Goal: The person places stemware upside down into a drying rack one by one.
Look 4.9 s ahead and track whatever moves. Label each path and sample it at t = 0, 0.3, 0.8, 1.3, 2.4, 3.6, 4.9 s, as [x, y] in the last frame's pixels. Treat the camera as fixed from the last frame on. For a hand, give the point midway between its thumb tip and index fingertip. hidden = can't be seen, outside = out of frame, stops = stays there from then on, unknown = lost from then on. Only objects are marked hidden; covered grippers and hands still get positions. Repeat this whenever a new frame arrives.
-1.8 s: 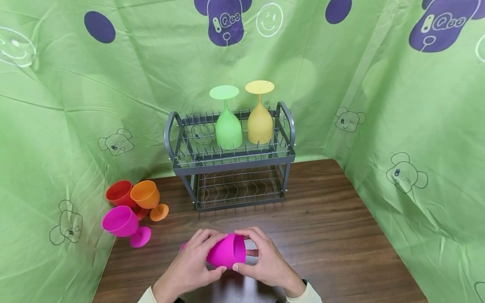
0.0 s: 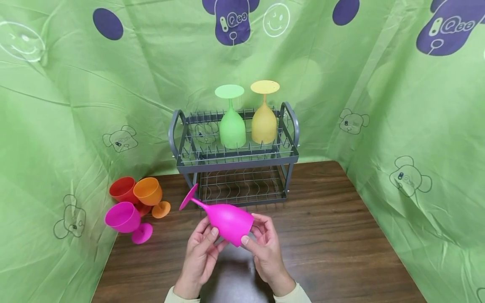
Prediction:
pink plastic wine glass: [224, 220] [223, 221] [219, 217] [198, 192] [182, 109] [201, 125] [200, 127]
left hand: [215, 222] [215, 224] [210, 221] [187, 196] [174, 106] [196, 124] [187, 126]
right hand: [245, 228] [244, 229] [246, 226] [271, 199] [290, 141] stops

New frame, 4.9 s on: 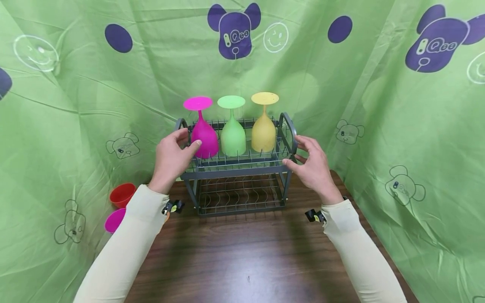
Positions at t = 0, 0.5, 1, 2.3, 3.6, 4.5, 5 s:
pink plastic wine glass: [116, 221] [116, 221] [116, 221] [116, 221] [129, 219] [143, 210] [174, 212]
left hand: [191, 134] [161, 158] [135, 194] [110, 233] [120, 229] [132, 224] [168, 224]
right hand: [289, 149] [289, 150] [288, 151] [285, 180] [253, 225] [247, 224] [242, 226]

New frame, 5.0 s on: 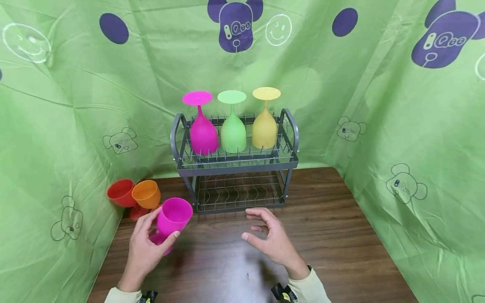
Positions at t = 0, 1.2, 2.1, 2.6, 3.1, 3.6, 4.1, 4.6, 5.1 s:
pink plastic wine glass: [172, 221] [220, 238] [221, 221] [224, 214] [221, 217] [224, 213] [228, 207] [234, 199] [240, 189]
left hand: [166, 222] [222, 241] [217, 220] [210, 220] [216, 218] [218, 214] [222, 207] [230, 198] [239, 189]
right hand: [242, 225] [233, 238] [241, 227] [245, 223] [242, 227] [250, 220] [280, 199] [295, 169] [296, 147]

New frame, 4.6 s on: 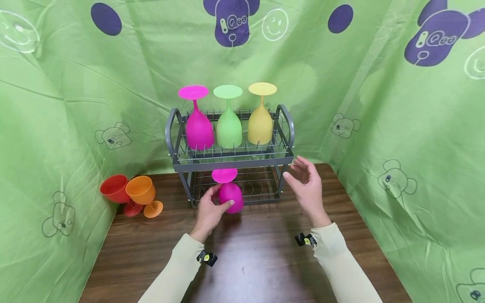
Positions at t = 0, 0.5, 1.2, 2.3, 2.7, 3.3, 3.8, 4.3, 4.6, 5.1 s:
pink plastic wine glass: [230, 194] [236, 185] [247, 184] [257, 185] stops
left hand: [226, 194] [234, 185] [245, 185] [256, 187] [253, 188] [228, 188] [187, 197] [146, 204] [137, 204] [136, 199]
right hand: [291, 165] [291, 143] [287, 144] [288, 145] [288, 145] [289, 146] [293, 164] [277, 200] [274, 211] [267, 225]

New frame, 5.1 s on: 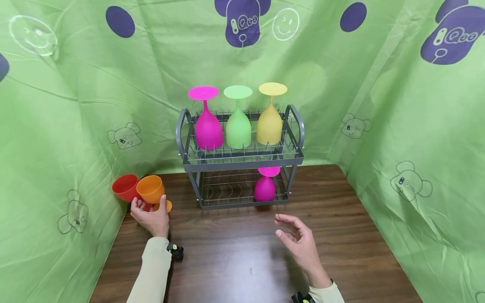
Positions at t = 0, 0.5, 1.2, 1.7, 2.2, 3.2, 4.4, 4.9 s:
orange plastic wine glass: [152, 192] [152, 192] [162, 206] [196, 225] [236, 244] [243, 250] [243, 226] [239, 229]
left hand: [146, 198] [149, 196] [159, 212] [190, 232] [233, 248] [242, 256] [232, 235] [234, 232]
right hand: [277, 226] [276, 232] [275, 232] [271, 232] [263, 237] [254, 250] [263, 232] [260, 232]

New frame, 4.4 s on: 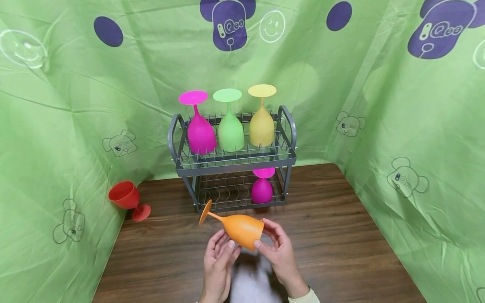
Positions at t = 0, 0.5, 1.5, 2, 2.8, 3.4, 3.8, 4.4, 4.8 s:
orange plastic wine glass: [238, 228] [234, 231] [229, 219] [225, 201] [232, 186] [233, 189] [235, 190] [234, 190] [231, 191]
left hand: [227, 238] [229, 235] [226, 223] [221, 201] [230, 186] [232, 189] [233, 190] [228, 192] [201, 196]
right hand: [258, 234] [255, 234] [266, 225] [293, 193] [290, 146] stops

